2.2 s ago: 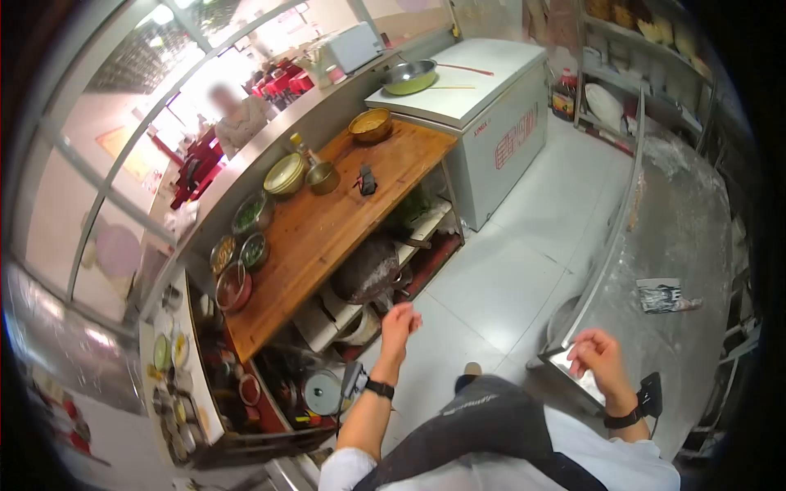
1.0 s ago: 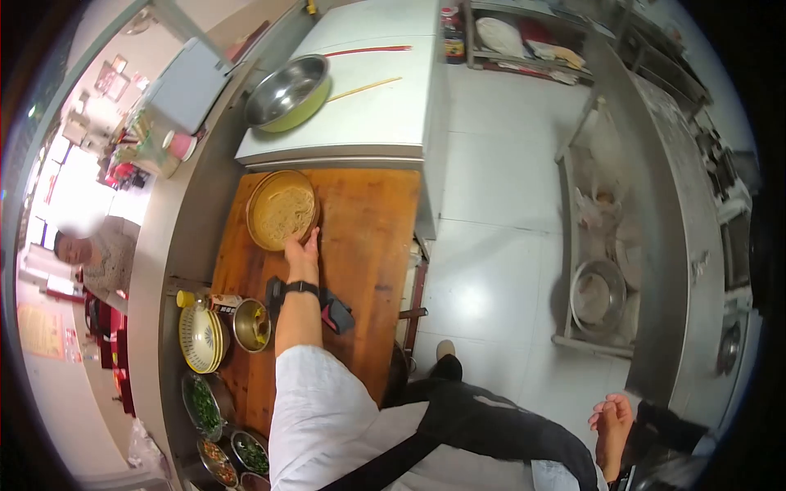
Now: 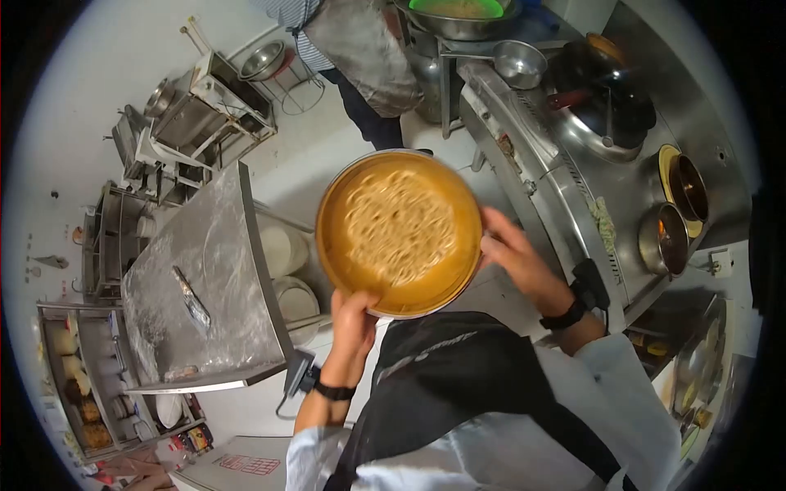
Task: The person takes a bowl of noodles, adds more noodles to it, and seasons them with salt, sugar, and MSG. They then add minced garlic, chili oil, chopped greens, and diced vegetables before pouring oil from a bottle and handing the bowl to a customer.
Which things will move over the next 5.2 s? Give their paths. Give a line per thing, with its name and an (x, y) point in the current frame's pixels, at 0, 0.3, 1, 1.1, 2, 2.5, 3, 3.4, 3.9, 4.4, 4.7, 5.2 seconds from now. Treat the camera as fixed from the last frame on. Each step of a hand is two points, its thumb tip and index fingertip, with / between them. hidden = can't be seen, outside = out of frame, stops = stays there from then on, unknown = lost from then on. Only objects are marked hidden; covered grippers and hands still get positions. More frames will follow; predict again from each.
yellow-brown ceramic noodle bowl: (399, 233) (411, 142) (400, 89) (404, 81) (415, 87) (417, 80) (429, 80) (428, 76) (429, 76) (423, 73) (420, 72) (413, 77)
bunch of cooked noodles: (399, 226) (397, 128) (392, 77) (392, 44) (415, 75) (407, 53) (411, 40) (405, 1) outside (393, 23) (412, 65) (410, 68)
left hand: (371, 296)/(368, 271) (373, 187)/(377, 167) (368, 113)/(374, 106) (375, 103)/(382, 100) (392, 105)/(396, 102) (393, 102)/(394, 97) (403, 103)/(403, 98) (403, 99)/(404, 95) (404, 98)/(404, 94) (399, 97)/(400, 92) (395, 95)/(399, 91) (390, 99)/(394, 95)
right hand: (481, 240)/(468, 211) (454, 145)/(466, 119) (425, 68)/(416, 56) (424, 61)/(415, 49) (461, 57)/(458, 42) (438, 72)/(423, 57) (436, 39)/(423, 31) (433, 3)/outside outside (420, 29)/(404, 14) (460, 44)/(459, 30) outside/(467, 10)

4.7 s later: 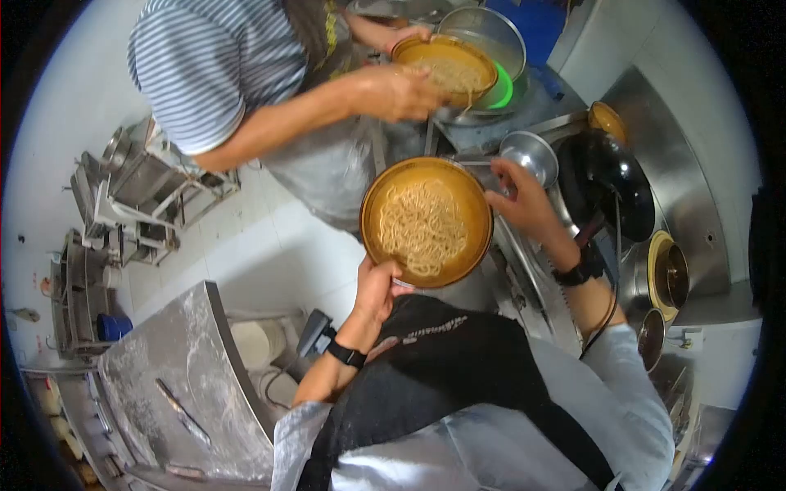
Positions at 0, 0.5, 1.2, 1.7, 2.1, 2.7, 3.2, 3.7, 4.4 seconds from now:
yellow-brown ceramic noodle bowl: (426, 222) (417, 227) (393, 220) (411, 222) (409, 236) (520, 292) (544, 297) (548, 299) (552, 289)
yellow-brown ceramic noodle bowl: (445, 70) (445, 70) (514, 132) (587, 270) (604, 325) (602, 297) stops
bunch of cooked noodles: (421, 227) (412, 233) (382, 229) (397, 228) (399, 243) (492, 289) (528, 295) (541, 297) (658, 267)
large clump of cooked noodles: (447, 74) (447, 74) (514, 138) (584, 272) (597, 327) (599, 298) stops
left hand: (397, 268)/(398, 248) (391, 277)/(393, 258) (379, 273)/(378, 256) (379, 267)/(385, 247) (366, 266)/(377, 254) (487, 317)/(487, 300) (511, 313)/(513, 297) (512, 312)/(514, 294) (517, 301)/(518, 286)
right hand: (488, 203)/(488, 173) (499, 103)/(488, 111) (543, 176)/(529, 157) (594, 325)/(597, 297) (590, 373)/(595, 354) (598, 325)/(596, 319) (569, 326)/(578, 305) (578, 311)/(573, 289) (693, 262)/(688, 244)

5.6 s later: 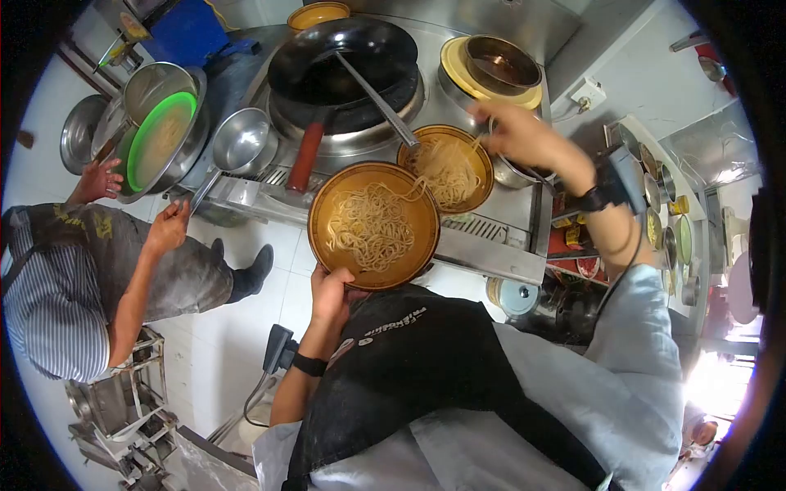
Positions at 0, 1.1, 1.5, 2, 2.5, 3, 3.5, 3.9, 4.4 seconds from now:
yellow-brown ceramic noodle bowl: (373, 226) (362, 228) (293, 202) (133, 178) (135, 177) (118, 143) stops
bunch of cooked noodles: (447, 166) (480, 139) (447, 180) (447, 180) (447, 180) (447, 180) hidden hidden hidden
left hand: (349, 275)/(346, 253) (336, 293)/(330, 274) (273, 281)/(271, 258) (146, 232)/(154, 216) (130, 227)/(138, 211) (150, 209)/(160, 202) (305, 253)/(303, 241) (314, 265)/(313, 254) (340, 240)/(339, 227)
right hand: (487, 139)/(470, 111) (547, 61)/(537, 56) (457, 157)/(454, 138) (460, 181)/(451, 166) (443, 175)/(441, 153) (453, 176)/(442, 161) (490, 109)/(491, 105) (544, 10)/(543, 21) unknown

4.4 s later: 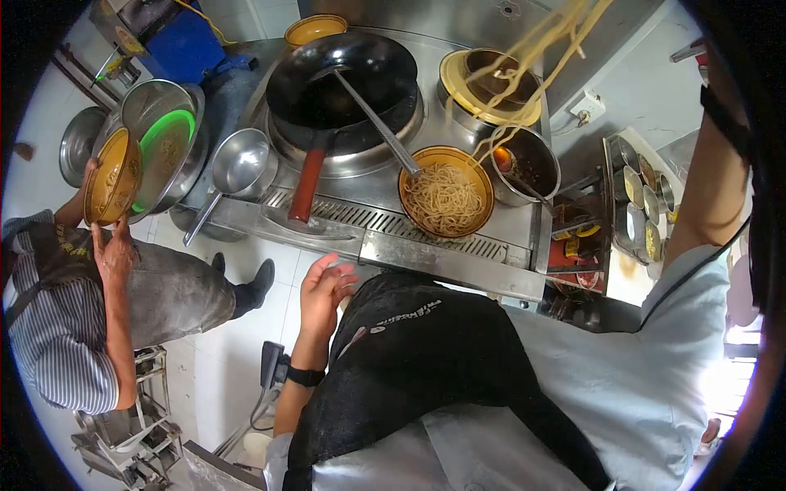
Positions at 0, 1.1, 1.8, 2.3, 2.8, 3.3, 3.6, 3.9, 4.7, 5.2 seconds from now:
yellow-brown ceramic noodle bowl: (446, 191) (446, 191) (446, 191) (444, 200) (445, 228) (554, 313) (602, 310) (625, 308) (622, 292) (627, 293)
large clump of cooked noodles: (443, 198) (443, 198) (443, 198) (443, 198) (459, 236) (572, 322) (621, 322) (643, 316) (658, 303) (706, 297)
left hand: (337, 271)/(336, 257) (109, 138)/(119, 133) (265, 270)/(272, 258) (423, 237)/(427, 238) (440, 272)/(439, 249) (544, 339)/(545, 313) (609, 340)/(610, 311) (642, 328)/(639, 311) (639, 319)/(632, 292) (643, 317)/(638, 291)

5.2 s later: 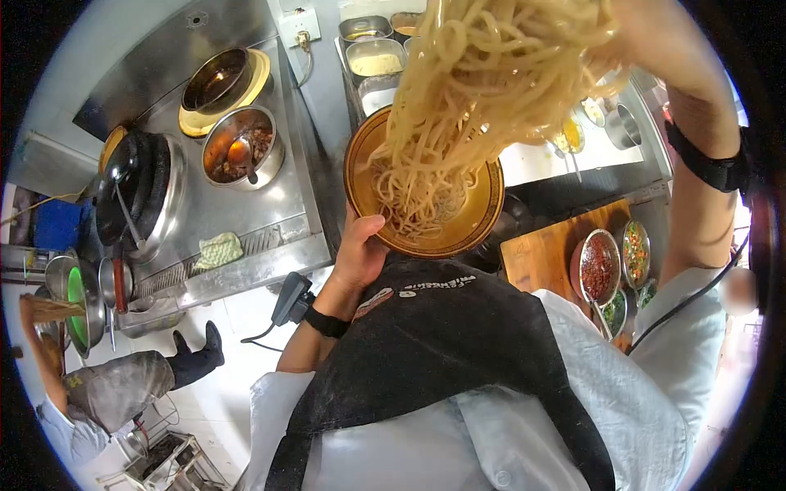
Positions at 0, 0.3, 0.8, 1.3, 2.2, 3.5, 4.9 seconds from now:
yellow-brown ceramic noodle bowl: (424, 183) (407, 178) (344, 177) (331, 167) (439, 132) (442, 105) (420, 102)
small metal seasoning spoon: (423, 65) (423, 65) (423, 65) (423, 65) (423, 65) (430, 54) (390, 52)
large clump of cooked noodles: (473, 92) (440, 93) (363, 194) (356, 203) (389, 187) (408, 181) (408, 180)
left hand: (381, 219)/(381, 180) (374, 218)/(375, 181) (332, 238)/(334, 200) (324, 244)/(325, 206) (352, 225)/(357, 192) (373, 208)/(382, 187) (375, 205)/(385, 188)
right hand: (535, 54)/outside (484, 44)/outside (401, 182)/(341, 139) (373, 186)/(353, 172) (506, 169)/(499, 166) (451, 48)/(446, 54) (413, 40)/(410, 48)

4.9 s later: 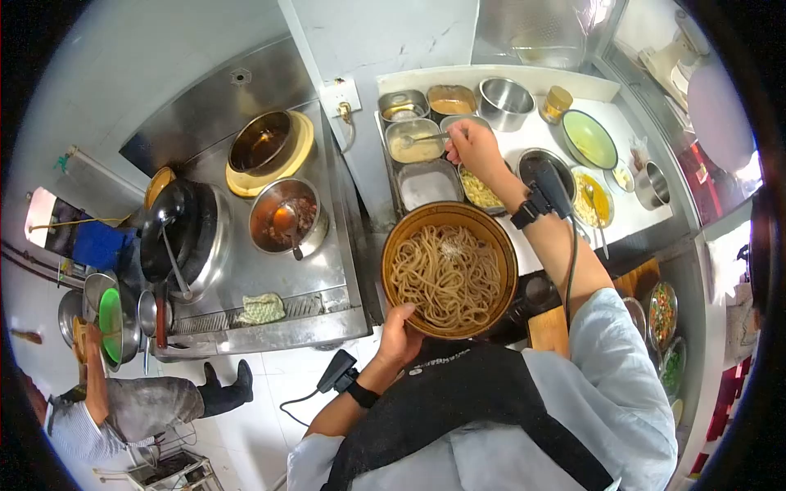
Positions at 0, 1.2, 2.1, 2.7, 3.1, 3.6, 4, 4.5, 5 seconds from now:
small metal seasoning spoon: (430, 137) (485, 174) (473, 189) (480, 202) (487, 205) (497, 209) (506, 251) (508, 155) (478, 149)
left hand: (411, 304)/(422, 283) (408, 302)/(422, 281) (405, 314)/(416, 292) (387, 307)/(407, 293) (420, 330)/(417, 295) (410, 308)/(425, 284) (409, 308)/(423, 284) (410, 310)/(424, 284) (417, 309)/(431, 284)
right hand: (452, 128)/(449, 135) (541, 169)/(530, 170) (495, 191)/(493, 186) (502, 190)/(496, 205) (529, 200)/(517, 194) (547, 210)/(537, 211) (558, 257)/(547, 254) (541, 171)/(531, 165) (568, 226)/(575, 206)

